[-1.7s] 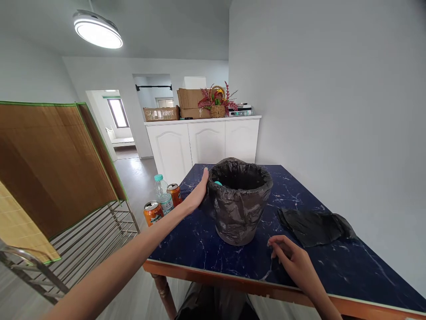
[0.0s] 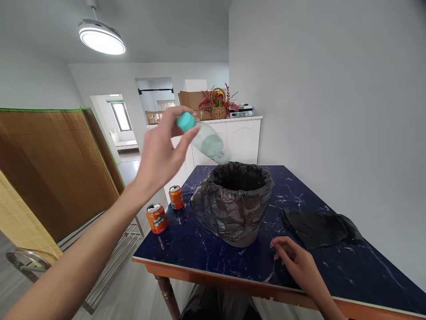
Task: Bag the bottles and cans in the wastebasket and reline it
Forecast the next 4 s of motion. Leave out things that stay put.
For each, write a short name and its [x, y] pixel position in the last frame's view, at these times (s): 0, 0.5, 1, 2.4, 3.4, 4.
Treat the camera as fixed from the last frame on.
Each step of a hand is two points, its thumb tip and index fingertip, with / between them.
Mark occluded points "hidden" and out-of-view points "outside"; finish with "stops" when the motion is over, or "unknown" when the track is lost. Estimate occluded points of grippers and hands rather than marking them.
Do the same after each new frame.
orange soda can: [176, 197] [176, 197] [177, 199] [243, 186] stops
orange soda can: [157, 219] [157, 219] [157, 219] [157, 219] [220, 163] [233, 183]
left hand: [200, 131]/[197, 117] [238, 171]/[245, 174] [188, 189]/[182, 184] [189, 181]/[185, 168] [227, 169]/[220, 143] [211, 166]/[208, 165]

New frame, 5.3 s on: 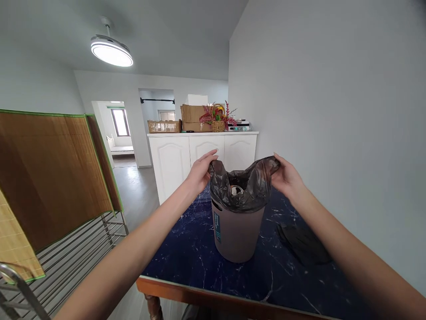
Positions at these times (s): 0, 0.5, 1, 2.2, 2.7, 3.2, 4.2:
translucent black trash bag: [241, 187] [238, 174] [233, 168] [177, 148] [172, 214] [188, 230] [154, 292]
mauve plastic wastebasket: [237, 228] [239, 213] [235, 209] [229, 209] stops
left hand: [220, 158]/[219, 150] [212, 144]/[209, 141] [199, 144]/[198, 143] [99, 91]/[100, 95] [107, 169]/[95, 166] unknown
right hand: [272, 155]/[273, 159] [272, 152]/[273, 151] [272, 143]/[274, 143] [262, 75]/[260, 74] [251, 149]/[249, 150] [267, 167]/[270, 182] [150, 249]/[159, 226]

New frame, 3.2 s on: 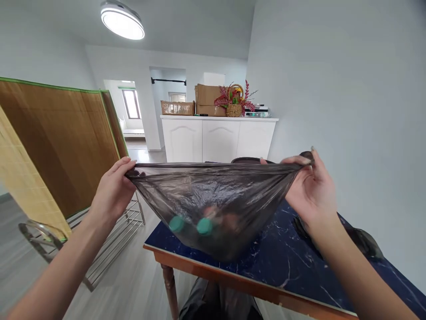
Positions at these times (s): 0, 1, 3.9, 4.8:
translucent black trash bag: [212, 209] [189, 268] [210, 259] [210, 273]
right hand: [312, 147]/[313, 165] [176, 224]/[183, 202] [294, 194]/[270, 199] [296, 194]/[275, 201]

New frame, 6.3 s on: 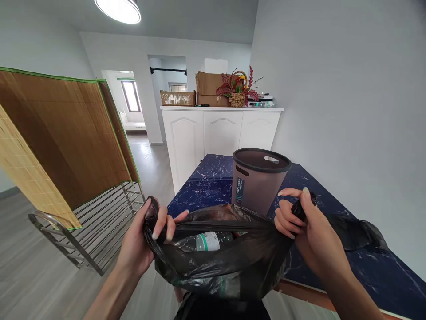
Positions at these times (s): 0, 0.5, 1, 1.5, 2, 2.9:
translucent black trash bag: [220, 253] [216, 259] [208, 271] [211, 263] [215, 257] [215, 263]
left hand: [156, 199]/[155, 226] [189, 197]/[177, 227] [197, 216]/[206, 221] [201, 239]/[200, 225] [166, 207]/[161, 226] [181, 208]/[168, 236]
right hand: [303, 189]/[278, 197] [231, 223]/[229, 211] [192, 231]/[213, 243] [215, 204]/[201, 214] [293, 189]/[285, 211] [249, 206]/[249, 227]

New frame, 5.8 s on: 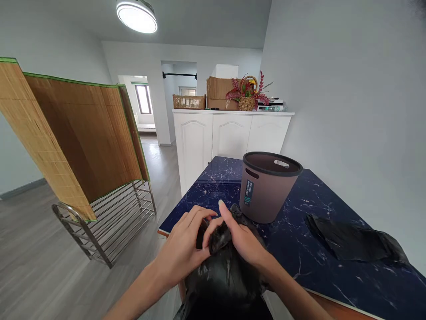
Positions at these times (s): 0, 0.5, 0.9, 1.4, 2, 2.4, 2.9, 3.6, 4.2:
translucent black trash bag: [220, 271] [222, 267] [221, 267] [223, 264] [216, 263] [214, 255] [217, 245] [223, 249] [368, 221]
left hand: [217, 240]/[217, 217] [207, 230]/[214, 239] [216, 232]/[215, 239] [216, 224]/[214, 234] [214, 208]/[212, 230] [217, 206]/[223, 216] [207, 196]/[210, 203] [199, 201]/[204, 202] [196, 206]/[198, 213]
right hand: [218, 205]/[206, 239] [218, 236]/[215, 234] [229, 223]/[232, 229] [223, 232]/[220, 229] [231, 221]/[222, 227] [228, 227]/[220, 230] [241, 247]/[235, 256] [247, 232]/[242, 237] [381, 188]/[380, 193]

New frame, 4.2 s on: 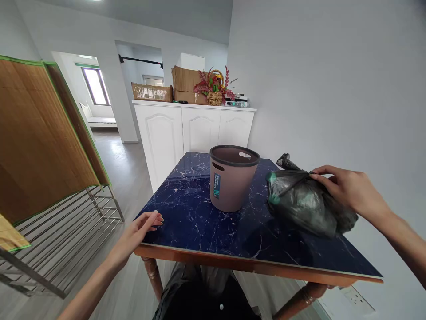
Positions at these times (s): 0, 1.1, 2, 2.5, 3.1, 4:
translucent black trash bag: [305, 201] [277, 181] stops
folded black trash bag: [346, 221] [346, 221] [346, 221] [277, 205] [238, 197] [241, 200]
left hand: [160, 212]/[164, 219] [177, 208]/[174, 219] [177, 209]/[174, 213] [177, 210]/[175, 214] [211, 207]/[215, 192] [205, 190]/[198, 207]
right hand: [311, 174]/[312, 178] [272, 169]/[272, 169] [273, 220]/[276, 209] [277, 222]/[273, 215] [250, 201]/[241, 196] [245, 219]/[247, 216]

